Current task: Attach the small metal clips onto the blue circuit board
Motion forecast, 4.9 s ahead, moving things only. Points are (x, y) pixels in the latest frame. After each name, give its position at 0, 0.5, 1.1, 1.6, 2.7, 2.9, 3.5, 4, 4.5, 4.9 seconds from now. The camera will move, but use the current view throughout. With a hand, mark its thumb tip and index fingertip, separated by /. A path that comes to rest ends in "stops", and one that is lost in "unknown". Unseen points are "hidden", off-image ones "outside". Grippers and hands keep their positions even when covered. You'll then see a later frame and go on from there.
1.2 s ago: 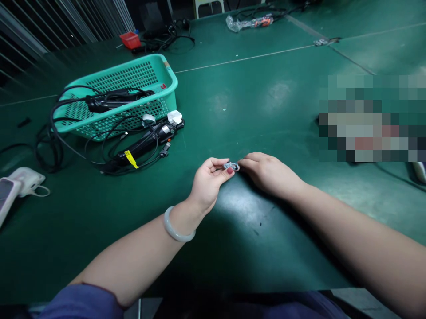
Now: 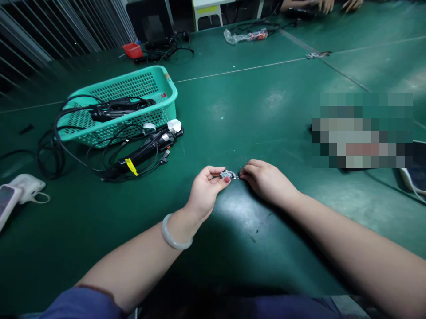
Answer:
small blue circuit board: (228, 175) (227, 175) (230, 177) (230, 177) (160, 200) (162, 199) (231, 164) (217, 174) (219, 175) (224, 179)
slotted rectangular metal clip: (237, 177) (242, 172) (234, 177) (233, 178) (168, 213) (168, 213) (231, 190) (234, 187) (237, 185) hidden
tiny metal contact clip: hidden hidden hidden hidden hidden (165, 214) (227, 186) (228, 186) (229, 186) hidden
left hand: (232, 178)/(223, 170) (233, 179)/(224, 172) (237, 182)/(227, 174) (237, 182)/(226, 173) (166, 203)/(161, 197) (167, 200)/(164, 194) (233, 163)/(233, 158) (220, 171)/(219, 166) (222, 175)/(221, 168) (233, 182)/(224, 174)
right hand: (241, 174)/(240, 178) (251, 168)/(246, 171) (241, 174)/(236, 178) (242, 175)/(235, 177) (240, 172)/(234, 171) (241, 172)/(234, 171) (227, 197)/(227, 175) (231, 182)/(230, 186) (240, 173)/(234, 171) (237, 178)/(233, 175)

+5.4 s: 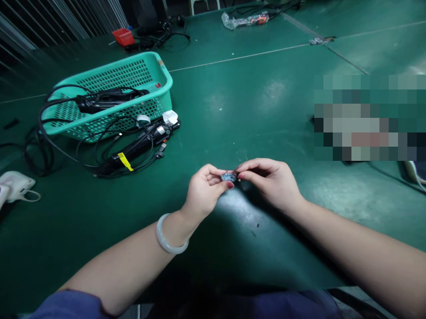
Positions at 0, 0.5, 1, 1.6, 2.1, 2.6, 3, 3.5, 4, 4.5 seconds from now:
small blue circuit board: (229, 177) (228, 176) (230, 175) (232, 177) (231, 176) (233, 177) (232, 178) (233, 176) (233, 178) (219, 166)
left hand: (237, 182)/(223, 175) (236, 178)/(228, 170) (237, 179)/(233, 165) (235, 176)/(233, 164) (233, 174)/(231, 164) (241, 184)/(236, 165) (235, 177)/(232, 164) (238, 180)/(234, 164) (240, 183)/(235, 167) (225, 168)/(220, 159)

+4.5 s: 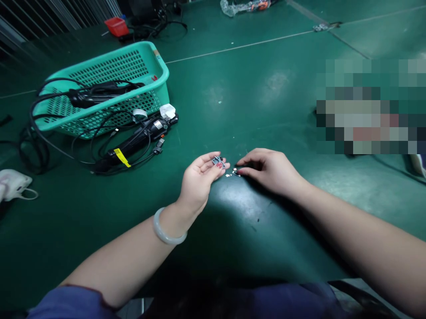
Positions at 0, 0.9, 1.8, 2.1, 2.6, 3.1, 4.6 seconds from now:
small blue circuit board: (218, 161) (220, 161) (227, 167) (227, 168) (223, 163) stops
tiny metal contact clip: (228, 175) (228, 175) (228, 175) (228, 175) (228, 175) (228, 175) (235, 166)
left hand: (224, 162)/(219, 154) (223, 161)/(217, 157) (236, 174)/(223, 164) (237, 175)/(222, 166) (230, 167)/(219, 161) stops
right hand: (238, 169)/(236, 167) (248, 166)/(241, 167) (240, 168)/(238, 170) (239, 172)/(238, 174) (240, 167)/(235, 166) (233, 172)/(233, 175) (241, 163)/(237, 162)

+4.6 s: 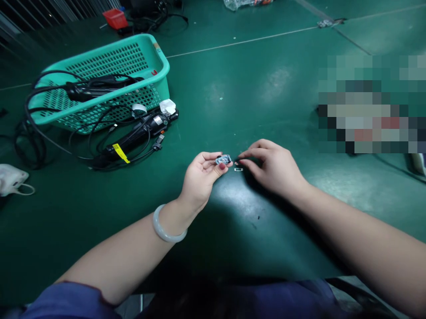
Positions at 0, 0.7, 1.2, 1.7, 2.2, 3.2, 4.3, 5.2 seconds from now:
small blue circuit board: (223, 159) (226, 163) (230, 167) (231, 168) (230, 167) (232, 168) (230, 167) (232, 169)
left hand: (230, 163)/(220, 156) (233, 166)/(223, 158) (239, 173)/(227, 163) (242, 176)/(228, 164) (240, 173)/(228, 163) (241, 175)/(227, 164) (240, 174)/(226, 164) (243, 178)/(228, 167)
right hand: (242, 160)/(238, 159) (245, 155)/(241, 159) (245, 161)/(241, 166) (243, 163)/(236, 166) (243, 163)/(236, 163) (244, 160)/(240, 165) (241, 169)/(242, 168) (244, 166)/(242, 167)

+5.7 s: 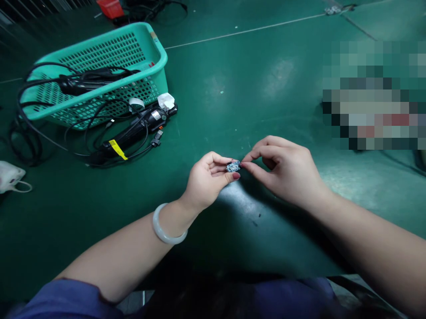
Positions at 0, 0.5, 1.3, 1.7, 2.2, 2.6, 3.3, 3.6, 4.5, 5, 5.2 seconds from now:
small blue circuit board: (233, 167) (234, 168) (231, 166) (231, 165) (231, 165) (224, 156) (229, 162) stops
tiny dark spring: hidden (238, 164) (228, 187) (228, 187) (228, 187) (228, 187) (242, 158) (237, 161) hidden hidden hidden
left hand: (247, 178)/(228, 164) (247, 179)/(229, 164) (244, 175)/(230, 161) (242, 172)/(229, 161) (242, 173)/(228, 162) (228, 155)/(220, 154) (238, 166)/(226, 156) (246, 176)/(224, 163) (243, 173)/(223, 162) (242, 171)/(224, 161) (239, 169)/(223, 161)
right hand: (246, 163)/(245, 165) (249, 162)/(238, 165) (252, 165)/(233, 166) (246, 165)/(235, 162) (244, 164)/(236, 163) (229, 195)/(225, 186) (246, 158)/(242, 154) (242, 161)/(237, 156) (238, 162)/(233, 161) stops

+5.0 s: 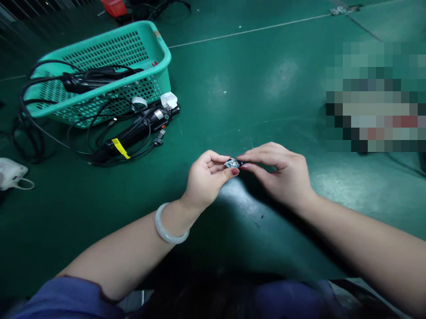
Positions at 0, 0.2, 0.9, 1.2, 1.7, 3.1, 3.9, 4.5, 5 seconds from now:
small blue circuit board: (232, 164) (232, 164) (228, 160) (227, 160) (230, 163) (216, 151) (153, 184) (235, 141) (229, 156)
slotted rectangular metal clip: hidden hidden (244, 163) (242, 159) (243, 158) (217, 152) (224, 159) (230, 165) (231, 173)
left hand: (245, 172)/(226, 161) (242, 169)/(226, 161) (236, 164)/(222, 158) (235, 165)/(221, 158) (239, 168)/(226, 158) (215, 152)/(213, 145) (163, 185)/(158, 179) (235, 139)/(238, 135) (231, 148)/(234, 145)
right hand: (243, 162)/(234, 161) (242, 163)/(235, 160) (249, 156)/(240, 159) (246, 159)/(242, 158) (254, 156)/(249, 158) (242, 151)/(238, 152) (245, 151)/(238, 150) (246, 151)/(238, 152) (236, 166)/(230, 165)

